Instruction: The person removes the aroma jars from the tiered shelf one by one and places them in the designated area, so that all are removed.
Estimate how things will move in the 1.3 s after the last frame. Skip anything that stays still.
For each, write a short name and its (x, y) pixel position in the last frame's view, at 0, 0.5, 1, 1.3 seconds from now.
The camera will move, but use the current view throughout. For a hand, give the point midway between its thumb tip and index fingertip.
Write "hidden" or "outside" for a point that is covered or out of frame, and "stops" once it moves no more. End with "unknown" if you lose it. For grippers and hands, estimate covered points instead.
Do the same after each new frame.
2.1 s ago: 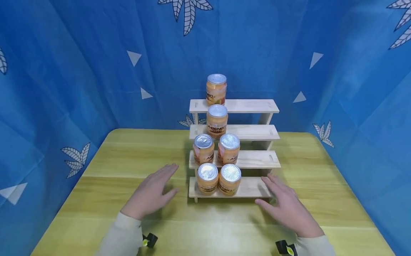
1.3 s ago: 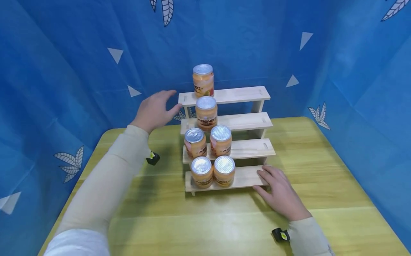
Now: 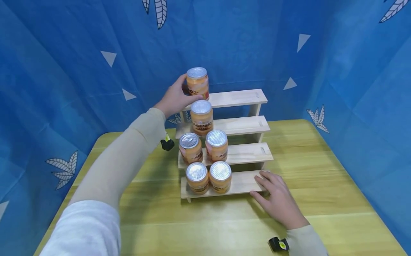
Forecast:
orange jar with silver lid: (198, 83) (193, 83) (171, 83) (160, 85)
left hand: (200, 85) (194, 84) (173, 82) (163, 85)

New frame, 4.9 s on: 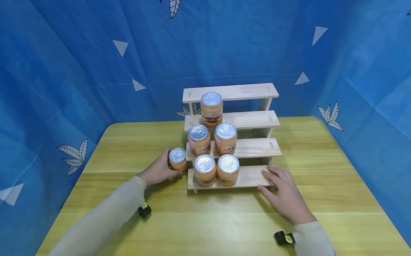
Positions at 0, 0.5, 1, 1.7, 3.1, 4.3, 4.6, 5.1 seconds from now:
orange jar with silver lid: (212, 109) (212, 109) (212, 109) (212, 109) (210, 109) (192, 110) (186, 112) (175, 115)
left hand: (182, 160) (173, 147) (175, 121) (194, 109) (214, 107) (196, 108) (190, 110) (179, 112)

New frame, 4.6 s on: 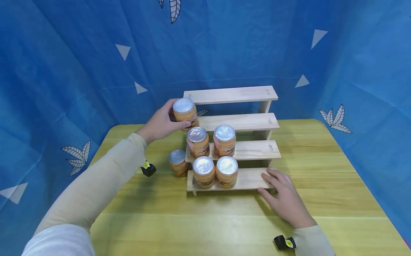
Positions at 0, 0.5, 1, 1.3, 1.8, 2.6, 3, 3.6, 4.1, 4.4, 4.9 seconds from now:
orange jar with silver lid: (186, 114) (174, 117) (165, 125) (166, 138) (154, 144) (158, 158) (159, 160) (161, 163) stops
left hand: (190, 112) (179, 114) (170, 122) (169, 134) (160, 142) (164, 155) (164, 157) (161, 146) (170, 133) (182, 130) (194, 133)

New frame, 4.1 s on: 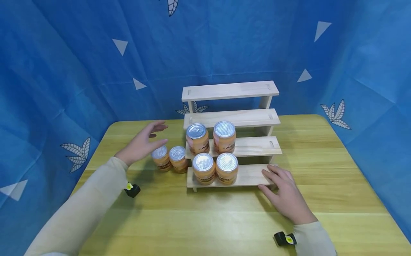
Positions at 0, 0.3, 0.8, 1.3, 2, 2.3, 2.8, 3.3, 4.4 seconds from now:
orange jar with silver lid: (197, 139) (197, 139) (197, 139) (197, 138) (192, 137) (188, 135) (176, 136) (152, 134) (131, 150)
left hand: (169, 129) (182, 126) (194, 129) (201, 136) (198, 135) (194, 133) (181, 132) (158, 130) (137, 146)

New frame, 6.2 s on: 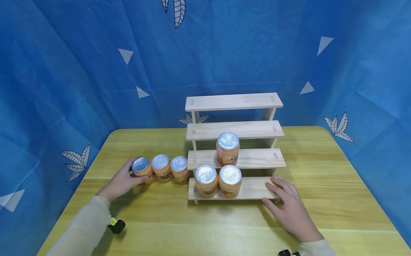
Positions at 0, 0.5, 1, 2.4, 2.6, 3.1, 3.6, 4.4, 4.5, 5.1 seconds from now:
orange jar with silver lid: (228, 148) (228, 148) (228, 148) (226, 148) (220, 148) (200, 148) (184, 150) (169, 178) (170, 181) (175, 189)
left hand: (147, 164) (152, 152) (180, 153) (231, 142) (225, 144) (205, 143) (189, 144) (175, 173) (175, 176) (181, 185)

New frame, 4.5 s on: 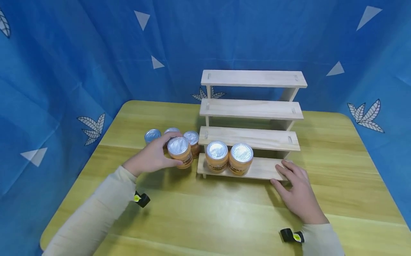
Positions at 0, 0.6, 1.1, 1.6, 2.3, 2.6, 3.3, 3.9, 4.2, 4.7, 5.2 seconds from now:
orange jar with silver lid: (180, 152) (185, 161) (187, 163) (188, 162) (187, 166) stops
orange jar with silver lid: (217, 156) (217, 156) (217, 156) (217, 156) (217, 156) (217, 157) (212, 154) (184, 145) (171, 146) (159, 148) (166, 153)
left hand: (185, 149) (190, 159) (192, 160) (191, 159) (216, 152) (223, 153) (217, 149) (190, 139) (176, 139) (164, 141) (172, 148)

